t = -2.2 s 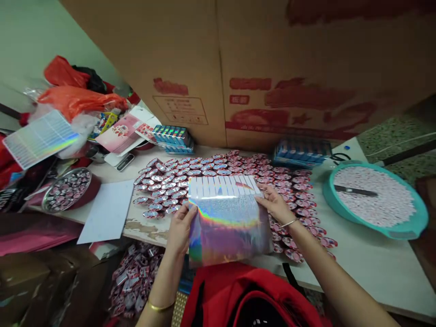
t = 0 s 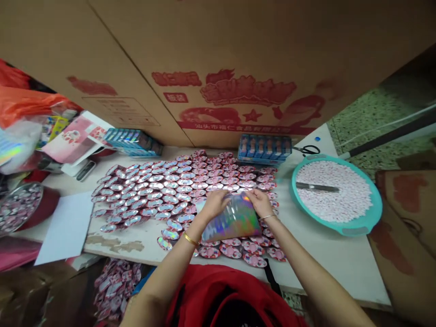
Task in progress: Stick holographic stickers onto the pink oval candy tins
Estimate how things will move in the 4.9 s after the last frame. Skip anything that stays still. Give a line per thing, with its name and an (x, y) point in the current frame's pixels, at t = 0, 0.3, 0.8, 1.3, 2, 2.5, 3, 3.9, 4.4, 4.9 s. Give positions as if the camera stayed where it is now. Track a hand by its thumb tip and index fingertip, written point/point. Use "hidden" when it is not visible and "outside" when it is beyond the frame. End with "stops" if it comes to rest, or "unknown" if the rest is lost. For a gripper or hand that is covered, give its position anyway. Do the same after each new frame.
holographic sticker sheet: (232, 218) (233, 217) (226, 212) (228, 213) (222, 214) (222, 214) (222, 214) (222, 214) (222, 214) (230, 217)
holographic sticker: hidden hidden hidden hidden (216, 183) (196, 160) (198, 160) hidden hidden (199, 159)
holographic sticker: hidden hidden hidden hidden (200, 169) (181, 152) (187, 153) (196, 154) stops
left hand: (232, 198)/(231, 195) (244, 187)/(245, 187) (247, 199)/(249, 199) (240, 187)/(246, 174) (210, 179)/(199, 172) (189, 160)/(179, 153) unknown
right hand: (244, 190)/(247, 198) (249, 184)/(249, 192) (249, 182)/(250, 190) (249, 183)/(248, 189) (225, 180)/(224, 185) (202, 157)/(203, 161) (203, 157)/(203, 159) (200, 149)/(200, 152) (202, 150)/(201, 145) (241, 186)/(246, 184)

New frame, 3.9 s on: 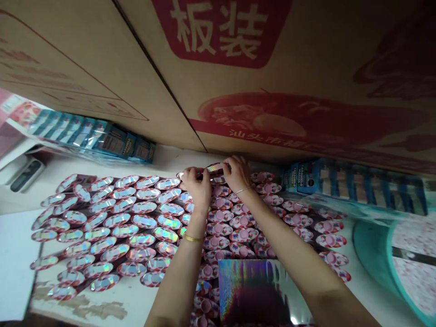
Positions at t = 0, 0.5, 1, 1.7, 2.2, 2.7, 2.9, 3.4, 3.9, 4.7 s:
holographic sticker sheet: (260, 292) (260, 292) (279, 300) (272, 287) (272, 285) (265, 283) stops
holographic sticker: hidden hidden hidden hidden hidden (263, 255) (240, 234) (221, 201) (220, 192) (220, 190)
holographic sticker: hidden hidden hidden hidden hidden (226, 230) (213, 204) (200, 178) (201, 172) (201, 198)
left hand: (204, 170)/(205, 173) (205, 171)/(199, 164) (287, 279)/(282, 276) outside/(320, 326) (289, 268)/(299, 245) (254, 262)/(223, 233) (232, 235)/(207, 215) (213, 199)/(196, 186) (212, 192)/(198, 179) (210, 202)/(204, 201)
right hand: (224, 163)/(223, 166) (227, 165)/(225, 155) (328, 278)/(324, 260) (326, 268)/(326, 279) (322, 265)/(326, 280) (305, 272)/(289, 247) (257, 239)/(253, 238) (231, 197)/(232, 202) (229, 190)/(230, 197) (235, 198)/(234, 194)

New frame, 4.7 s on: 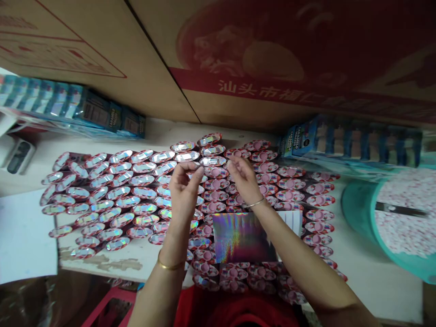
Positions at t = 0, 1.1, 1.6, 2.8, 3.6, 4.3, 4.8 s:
holographic sticker sheet: (256, 236) (256, 236) (257, 235) (264, 240) (256, 240) stops
holographic sticker: (193, 164) (215, 171) stops
holographic sticker: hidden hidden hidden hidden (194, 172) (195, 167) (196, 190)
left hand: (203, 168)/(197, 167) (206, 171)/(202, 167) (264, 214)/(262, 213) (266, 238)/(274, 220) (212, 196)/(192, 182) (208, 186)/(195, 172) (206, 195)/(198, 192)
right hand: (227, 164)/(227, 161) (225, 171)/(225, 163) (281, 208)/(275, 204) (279, 209)/(275, 212) (235, 188)/(234, 192) (225, 179)/(226, 181) (231, 185)/(232, 177)

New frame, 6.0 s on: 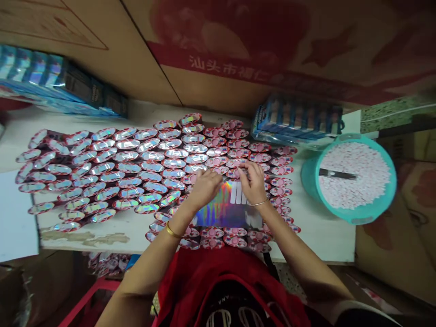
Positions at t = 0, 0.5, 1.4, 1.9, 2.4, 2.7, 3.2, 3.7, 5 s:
holographic sticker sheet: (228, 204) (237, 207) (237, 208) (238, 212) (238, 212) (238, 212) (238, 212) (238, 212) (243, 220)
holographic sticker: hidden hidden hidden (215, 196) (193, 180) stops
holographic sticker: hidden hidden hidden (191, 178) (168, 165) (171, 159) (187, 188) (196, 191) (197, 194)
left hand: (222, 182)/(222, 181) (227, 191)/(231, 186) (227, 208)/(235, 192) (207, 198)/(188, 181) (184, 181)/(167, 167) (185, 181)/(172, 165) (180, 189)/(177, 191) (189, 190)/(187, 193) (220, 203)/(222, 199)
right hand: (240, 170)/(238, 167) (237, 180)/(238, 186) (241, 181)/(241, 186) (222, 197)/(224, 197) (202, 178)/(204, 182) (202, 178)/(203, 179) (196, 183)/(197, 179) (204, 189)/(205, 193) (233, 200)/(232, 203)

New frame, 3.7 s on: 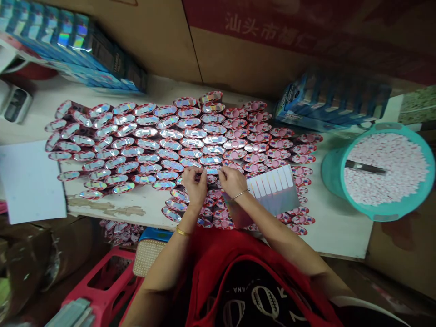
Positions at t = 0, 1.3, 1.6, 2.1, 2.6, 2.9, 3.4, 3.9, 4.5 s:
holographic sticker sheet: (262, 196) (259, 203) (256, 207) (258, 205) (256, 202) (259, 198) stops
holographic sticker: hidden hidden hidden hidden hidden (240, 150) (234, 126) (232, 123) hidden
holographic sticker: hidden hidden hidden hidden hidden (215, 128) (213, 106) (217, 99) (233, 116)
left hand: (205, 170)/(203, 172) (236, 184)/(238, 181) (241, 184)/(246, 180) (241, 184)/(245, 167) (235, 192)/(237, 174) (235, 152)/(213, 133) (227, 122)/(212, 105) (224, 121)/(216, 102) (225, 113)/(223, 118)
right hand: (220, 170)/(220, 175) (250, 183)/(248, 185) (250, 177)/(248, 182) (255, 175)/(254, 181) (259, 173)/(256, 177) (252, 156)/(246, 156) (241, 121)/(240, 127) (242, 120)/(241, 117) (245, 108)/(243, 119)

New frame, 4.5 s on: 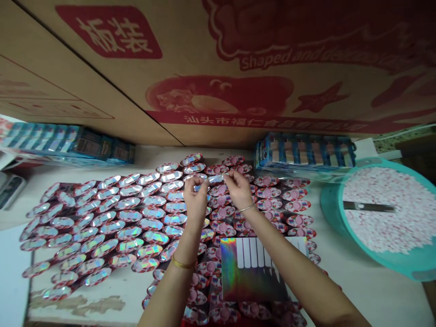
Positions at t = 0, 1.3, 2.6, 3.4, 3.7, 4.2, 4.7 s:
holographic sticker sheet: (263, 269) (271, 268) (267, 291) (269, 280) stops
holographic sticker: (215, 179) (219, 169) stops
holographic sticker: hidden hidden hidden (231, 209) (228, 193) (223, 189) (222, 190)
holographic sticker: hidden hidden hidden (194, 193) (200, 178) (199, 175) (204, 187)
left hand: (206, 179)/(205, 183) (236, 254)/(233, 243) (233, 267)/(242, 250) (220, 214)/(192, 195) (220, 195)/(198, 179) (214, 193)/(198, 177) (213, 191)/(204, 186)
right hand: (224, 173)/(225, 181) (248, 233)/(245, 226) (250, 251)/(247, 259) (239, 205)/(239, 211) (235, 190)/(237, 197) (230, 187)/(230, 190) (229, 181)/(228, 179)

